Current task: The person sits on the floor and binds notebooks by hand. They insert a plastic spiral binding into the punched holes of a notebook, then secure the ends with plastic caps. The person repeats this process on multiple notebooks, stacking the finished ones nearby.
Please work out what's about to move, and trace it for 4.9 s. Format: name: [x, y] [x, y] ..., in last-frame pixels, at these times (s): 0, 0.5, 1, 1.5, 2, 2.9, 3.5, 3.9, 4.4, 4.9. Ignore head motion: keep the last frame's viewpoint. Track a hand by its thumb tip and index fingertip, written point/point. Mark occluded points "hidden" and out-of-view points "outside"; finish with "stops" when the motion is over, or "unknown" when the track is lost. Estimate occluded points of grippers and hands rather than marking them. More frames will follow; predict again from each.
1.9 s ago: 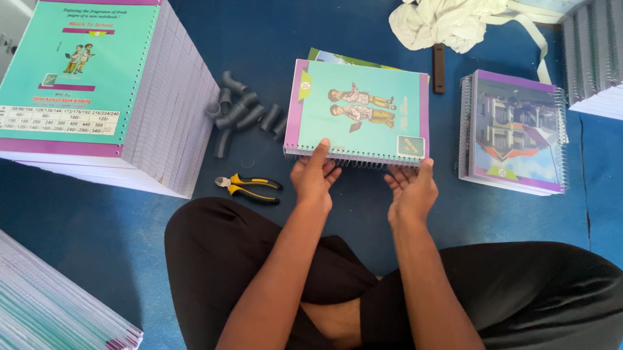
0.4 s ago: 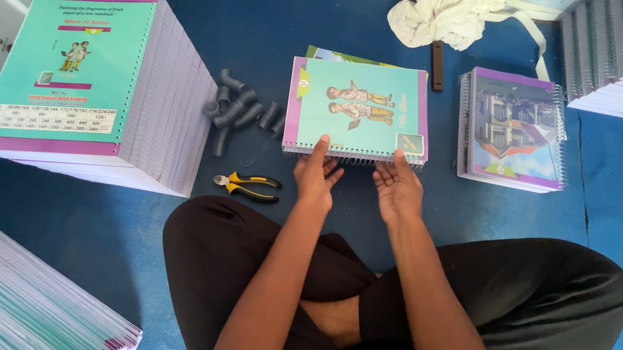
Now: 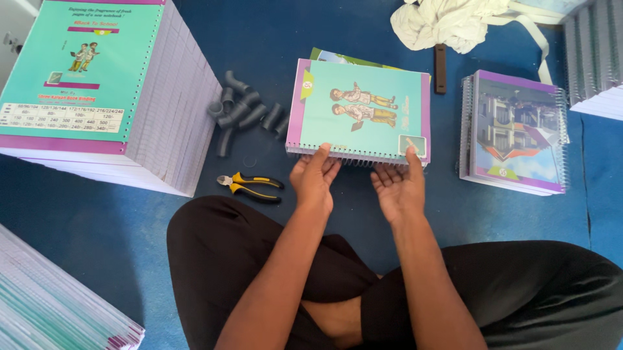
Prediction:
teal and purple spiral notebook: [359, 110] [359, 111] [359, 111] [363, 110] [365, 111] [364, 140] [363, 145] [361, 144] [347, 138] [348, 138]
left hand: [326, 146]/[322, 149] [311, 144]/[318, 142] [311, 139]/[312, 142] [287, 124]/[288, 111] [299, 128]/[290, 103] [292, 122]/[285, 105] [308, 143]/[297, 121] [299, 136]/[279, 93] [441, 149]/[455, 121] [441, 140]/[443, 131]
right hand: [412, 151]/[394, 160] [400, 149]/[390, 159] [431, 150]/[416, 151] [449, 156]/[442, 126] [440, 141]/[455, 123] [439, 143]/[450, 126] [426, 148]/[437, 123] [427, 147]/[435, 126] [441, 151]/[442, 122] [456, 138]/[449, 135]

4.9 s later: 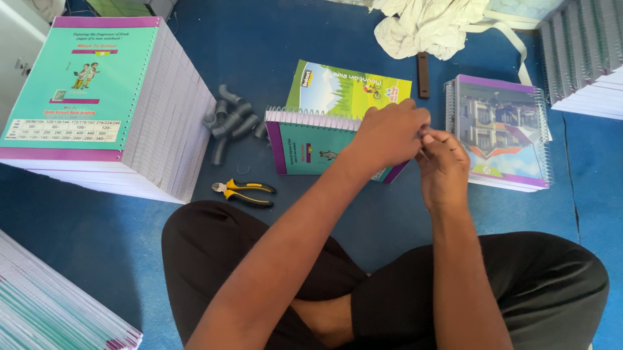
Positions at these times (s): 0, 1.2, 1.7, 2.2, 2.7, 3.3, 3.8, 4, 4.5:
teal and purple spiral notebook: [331, 142] [332, 142] [329, 142] [330, 141] [330, 142] [330, 143] [349, 146] [346, 147] [337, 149]
left hand: [417, 140]/[418, 131] [423, 140]/[426, 135] [418, 139]/[425, 131] [420, 139]/[421, 126] [419, 142]/[422, 122] [419, 143]/[421, 124] [312, 127]/[301, 84] [287, 135]/[255, 87] [283, 140]/[282, 117]
right hand: [430, 137]/[424, 134] [435, 135]/[432, 141] [435, 134]/[433, 134] [435, 127]/[433, 131] [434, 128]/[431, 130] [427, 130]/[427, 127] [396, 148]/[406, 120] [394, 148]/[410, 121] [376, 149]/[385, 122]

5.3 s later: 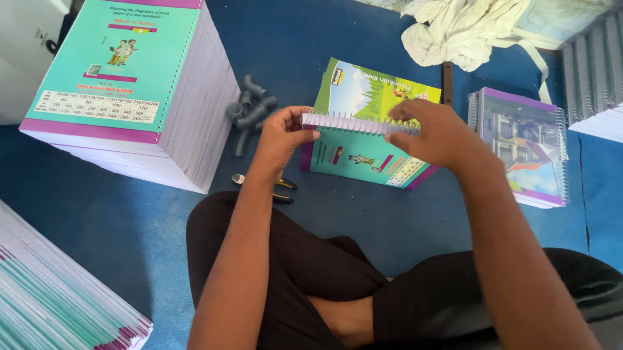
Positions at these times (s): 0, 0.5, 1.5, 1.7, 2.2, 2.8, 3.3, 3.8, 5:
right hand: [389, 138]/[393, 113] [355, 130]/[358, 113] [316, 132]/[320, 113] [315, 125]/[317, 108] [308, 126]/[310, 111] [313, 123]/[314, 109] [315, 120]/[315, 108] [311, 123]/[314, 108] [351, 142]/[363, 112]

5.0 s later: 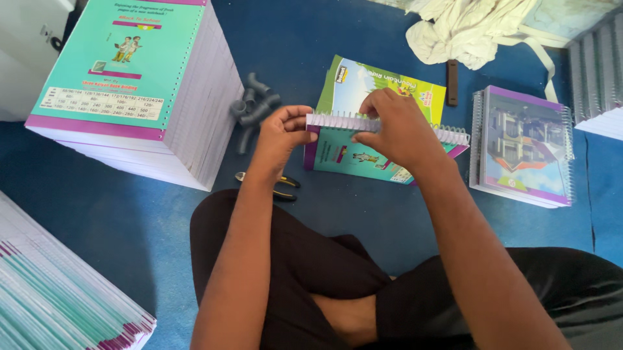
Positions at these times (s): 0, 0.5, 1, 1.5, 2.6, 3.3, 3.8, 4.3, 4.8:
teal and purple spiral notebook: [372, 154] [372, 152] [374, 150] [374, 148] [376, 147] [383, 148] [381, 148] [389, 152] [413, 139]
left hand: [314, 135]/[312, 112] [314, 137]/[311, 112] [314, 135]/[311, 111] [312, 135]/[309, 111] [322, 134]/[318, 114] [331, 142]/[327, 123] [343, 132]/[331, 90] [389, 125]/[400, 118] [425, 111]/[425, 92]
right hand: [353, 142]/[365, 112] [366, 145]/[367, 99] [384, 141]/[388, 93] [399, 144]/[405, 94] [426, 158]/[434, 139] [429, 154]/[438, 130] [426, 155]/[432, 136] [433, 155]/[440, 137] [492, 121]/[511, 119]

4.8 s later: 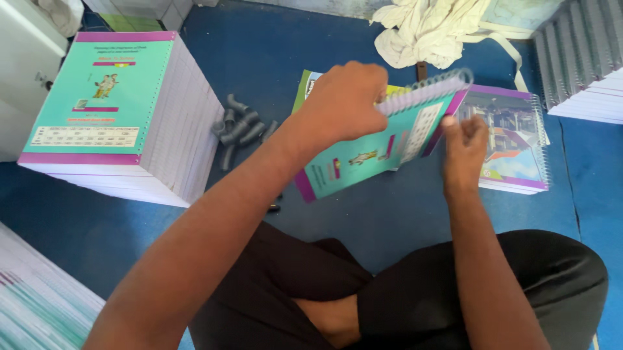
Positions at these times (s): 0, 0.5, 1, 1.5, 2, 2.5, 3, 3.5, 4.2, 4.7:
teal and purple spiral notebook: [375, 144] [377, 133] [381, 142] [372, 167] [354, 176] [351, 163] [348, 162] [348, 155] [346, 154] [331, 148]
left hand: [373, 118]/[372, 100] [401, 80]/[385, 30] [374, 86]/[373, 56] [347, 139]/[357, 129] [336, 166]/[340, 156] [345, 153]/[347, 139] [301, 155]/[289, 114] [298, 149]/[289, 131] [293, 153]/[281, 117] [396, 142]/[414, 115]
right hand: [448, 120]/[471, 115] [404, 139]/[361, 154] [383, 151]/[361, 162] [383, 158]/[344, 180] [437, 128]/[408, 153] [445, 128]/[412, 135] [394, 169]/[399, 149] [391, 156]/[401, 143] [416, 145]/[421, 126] [417, 146]/[424, 129]

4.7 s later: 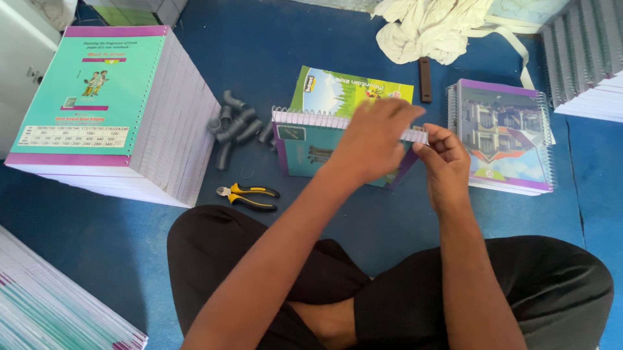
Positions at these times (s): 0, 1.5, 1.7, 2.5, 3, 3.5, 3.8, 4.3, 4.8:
teal and purple spiral notebook: [331, 146] [336, 146] [335, 146] [336, 146] [336, 146] [333, 146] [333, 146] [349, 149] [350, 150]
left hand: [399, 141]/[418, 112] [427, 140]/[422, 131] [427, 140]/[420, 127] [419, 140]/[422, 134] [419, 141]/[426, 127] [418, 143]/[418, 126] [417, 148]/[418, 119] [305, 138]/[268, 81] [303, 141]/[293, 122]
right hand: [421, 144]/[427, 127] [431, 138]/[424, 141] [431, 136]/[421, 137] [434, 133]/[431, 139] [437, 130]/[430, 129] [435, 129]/[433, 133] [426, 143]/[426, 119] [396, 152]/[408, 133] [398, 153]/[410, 136]

